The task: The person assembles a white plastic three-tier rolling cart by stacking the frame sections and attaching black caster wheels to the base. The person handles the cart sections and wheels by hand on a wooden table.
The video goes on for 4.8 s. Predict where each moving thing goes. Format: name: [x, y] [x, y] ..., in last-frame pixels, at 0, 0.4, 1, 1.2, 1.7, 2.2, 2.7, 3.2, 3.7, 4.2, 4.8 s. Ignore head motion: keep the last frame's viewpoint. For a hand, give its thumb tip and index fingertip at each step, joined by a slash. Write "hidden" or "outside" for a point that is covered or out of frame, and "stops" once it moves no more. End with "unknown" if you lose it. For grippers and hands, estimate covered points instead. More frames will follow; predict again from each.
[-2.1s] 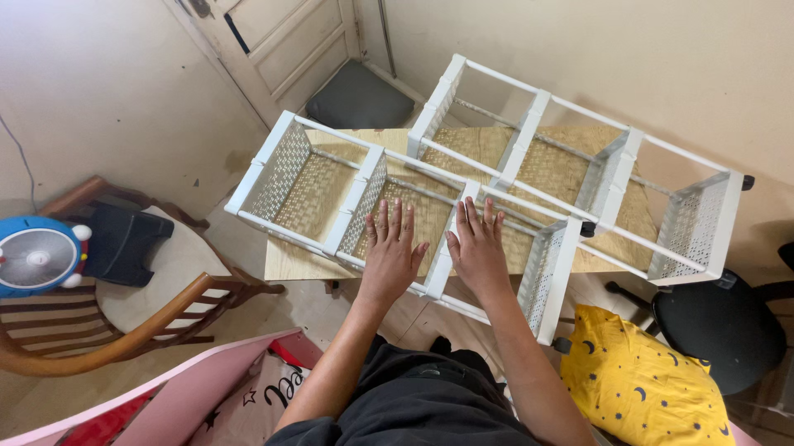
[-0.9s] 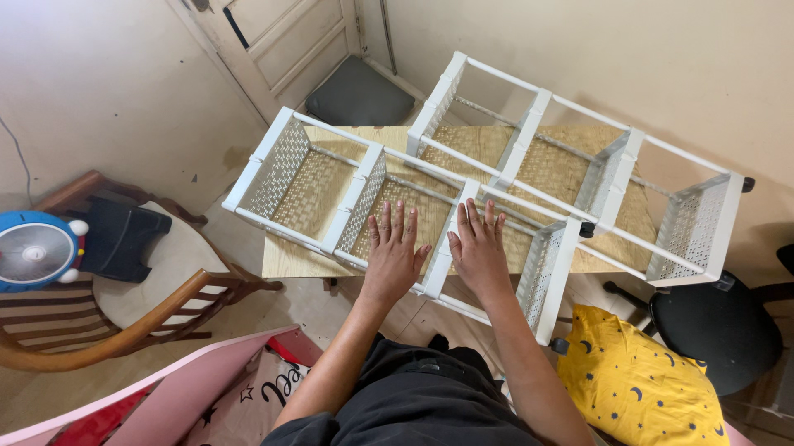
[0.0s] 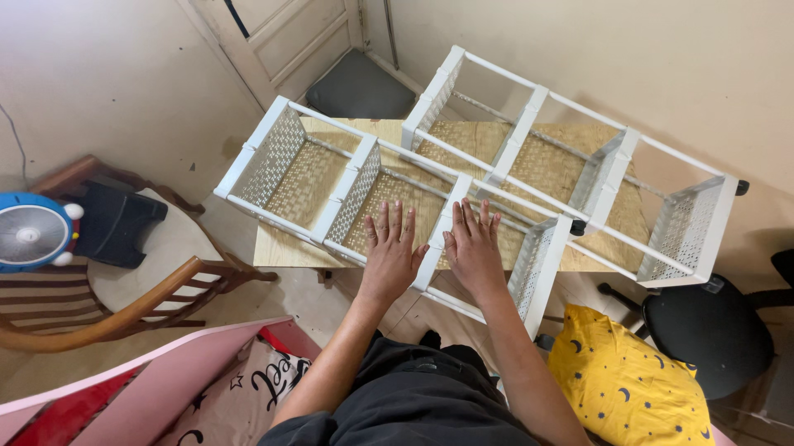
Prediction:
white plastic tiered rolling cart: [395, 213] [395, 213] [395, 213] [395, 213] [395, 213] [290, 220] [172, 194] [122, 134] [142, 123] [127, 110] [83, 110]
left hand: [426, 244]/[410, 207] [424, 246]/[406, 212] [391, 274]/[373, 241] [371, 285]/[367, 255] [346, 284]/[354, 265] [329, 284]/[337, 279] [243, 251]/[254, 235] [207, 189]/[219, 177] [229, 181]/[230, 162] [244, 214]/[234, 187] [225, 220]/[224, 202]
right hand: [445, 234]/[457, 205] [446, 236]/[457, 205] [461, 240]/[466, 211] [455, 230]/[456, 202] [461, 211]/[457, 185] [463, 218]/[452, 202] [396, 213]/[397, 198] [359, 205]/[365, 193] [348, 220]/[356, 210] [340, 222]/[355, 207] [326, 216]/[325, 196]

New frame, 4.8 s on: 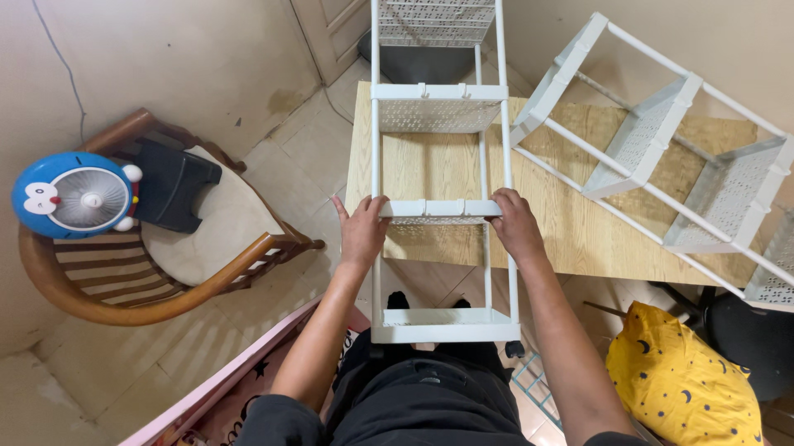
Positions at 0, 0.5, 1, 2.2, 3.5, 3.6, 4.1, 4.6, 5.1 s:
white plastic tiered rolling cart: [438, 155] [446, 113] [462, 47] [458, 33] [450, 14] [454, 20] [449, 18] [450, 23] [450, 38]
left hand: [387, 219]/[386, 199] [375, 192]/[371, 168] [375, 148]/[373, 127] [380, 142]/[375, 126] outside outside [417, 2]/outside [425, 16]/outside outside
right hand: [491, 218]/[492, 196] [501, 199]/[503, 177] [517, 163]/[521, 141] [506, 144]/[511, 127] [498, 124]/[503, 107] [518, 103]/[531, 76] outside [543, 3]/outside outside

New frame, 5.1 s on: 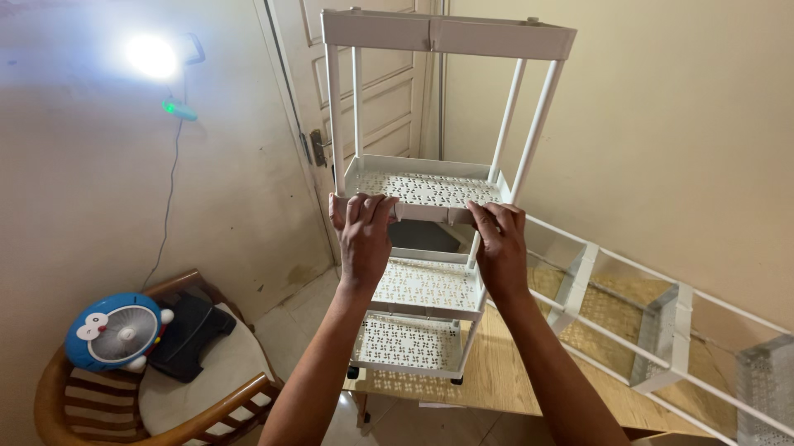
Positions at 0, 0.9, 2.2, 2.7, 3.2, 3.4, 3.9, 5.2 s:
white plastic tiered rolling cart: [419, 243] [421, 218] [427, 219] [428, 217] [430, 233] stops
left hand: [389, 215]/[394, 198] [387, 218]/[396, 198] [379, 231]/[394, 187] [395, 246]/[401, 199] [403, 270]/[408, 226] [418, 299]/[417, 258] [474, 359]/[476, 318] outside/[681, 416]
right hand: [476, 224]/[470, 204] [469, 222]/[469, 206] [486, 236]/[475, 199] [486, 245]/[471, 211] [489, 276]/[483, 244] [496, 308]/[497, 274] [573, 376]/[580, 345] outside

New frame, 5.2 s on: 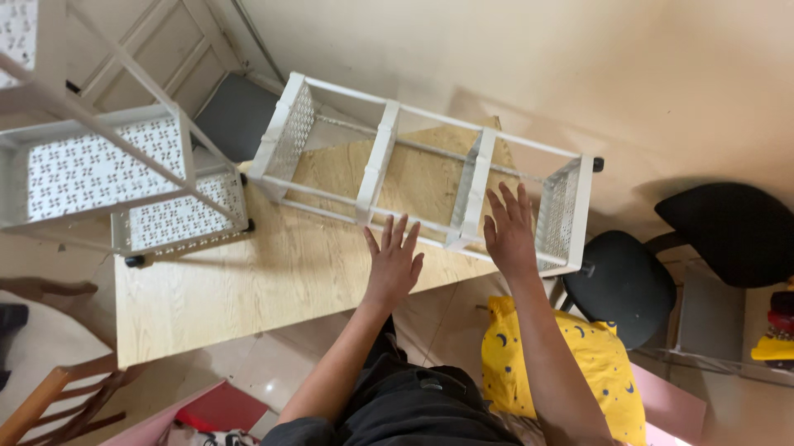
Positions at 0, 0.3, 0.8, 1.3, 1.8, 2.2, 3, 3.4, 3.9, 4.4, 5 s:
white plastic tiered rolling cart: [423, 173] [423, 173] [423, 173] [423, 173] [430, 176] [427, 169] [411, 172] [413, 171] [416, 173] [410, 162] [387, 83]
left hand: [421, 254]/[415, 224] [436, 248]/[436, 220] [453, 232]/[446, 203] [461, 220]/[427, 204] [466, 226]/[416, 216] [434, 219]/[382, 201] [372, 220]/[352, 174] [376, 218]/[345, 185] [384, 235]/[379, 211] [377, 234]/[369, 213] [336, 194]/[327, 176]
right hand: [488, 218]/[490, 191] [500, 198]/[503, 171] [507, 182]/[507, 156] [521, 151]/[515, 126] [511, 143]/[500, 123] [505, 155]/[502, 131] [474, 209]/[486, 190] [475, 208]/[486, 193] [478, 206]/[473, 191] [478, 204]/[478, 193] [472, 166]/[467, 153]

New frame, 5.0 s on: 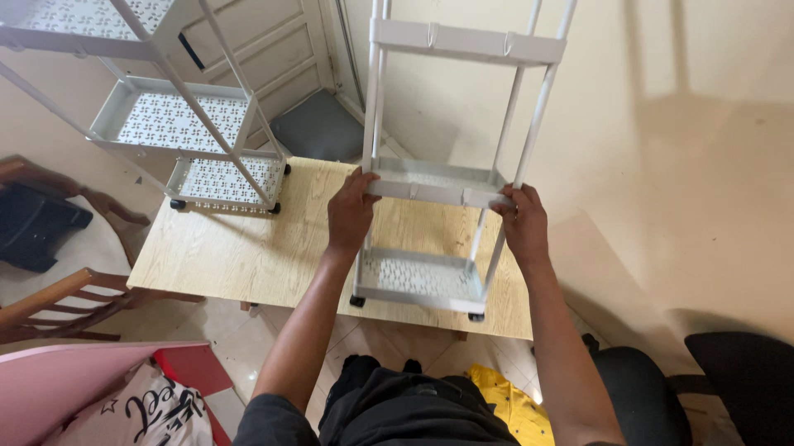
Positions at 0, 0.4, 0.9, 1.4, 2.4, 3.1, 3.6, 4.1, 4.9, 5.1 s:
white plastic tiered rolling cart: [448, 120] [445, 113] [437, 112] [422, 116] [426, 121] [428, 114] [438, 112] [440, 114] stops
left hand: [377, 195]/[374, 176] [371, 183]/[370, 171] [376, 170]/[379, 134] [387, 99]/[382, 47] [380, 98]/[383, 76] [392, 108]/[394, 86] [377, 124]/[396, 98] [365, 121]/[390, 92] [380, 186]/[344, 157] [382, 196]/[357, 165]
right hand: [503, 206]/[501, 193] [496, 197]/[495, 188] [486, 198]/[484, 187] [468, 202]/[469, 192] [489, 108]/[490, 83] [494, 112]/[496, 94] [508, 134]/[503, 108] [506, 141]/[499, 116] [498, 192]/[529, 168] [498, 196]/[522, 170]

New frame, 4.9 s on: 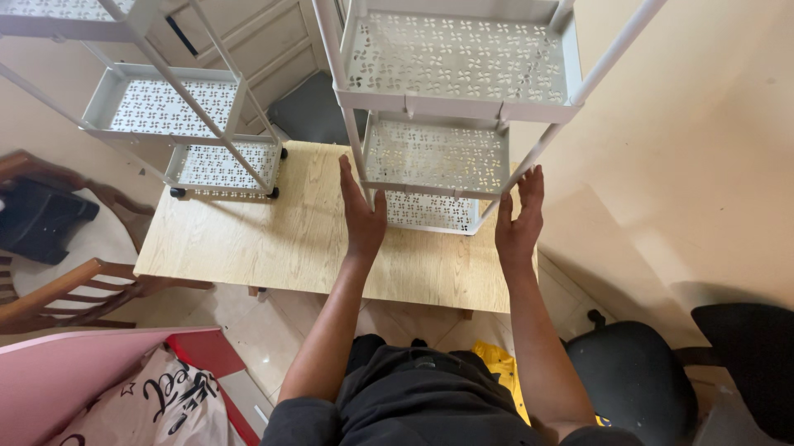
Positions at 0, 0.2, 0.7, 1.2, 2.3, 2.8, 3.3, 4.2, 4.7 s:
white plastic tiered rolling cart: [130, 62] [130, 62] [130, 62] [130, 62] [130, 62] [44, 44] [60, 44] [106, 106] [121, 131]
left hand: [381, 189]/[343, 161] [384, 198]/[356, 167] [372, 214]/[344, 184] [306, 236]/[282, 206] [127, 179]/[83, 161] [145, 146]/[98, 115] [132, 146]/[98, 111] [124, 176]/[115, 156] [141, 196]/[135, 181]
right hand: [506, 192]/[539, 166] [506, 196]/[530, 169] [515, 211]/[532, 188] [398, 233]/[400, 211] [206, 163]/[239, 129] [244, 153]/[260, 125] [221, 150]/[239, 133] [237, 187]/[261, 178] [248, 206]/[270, 199]

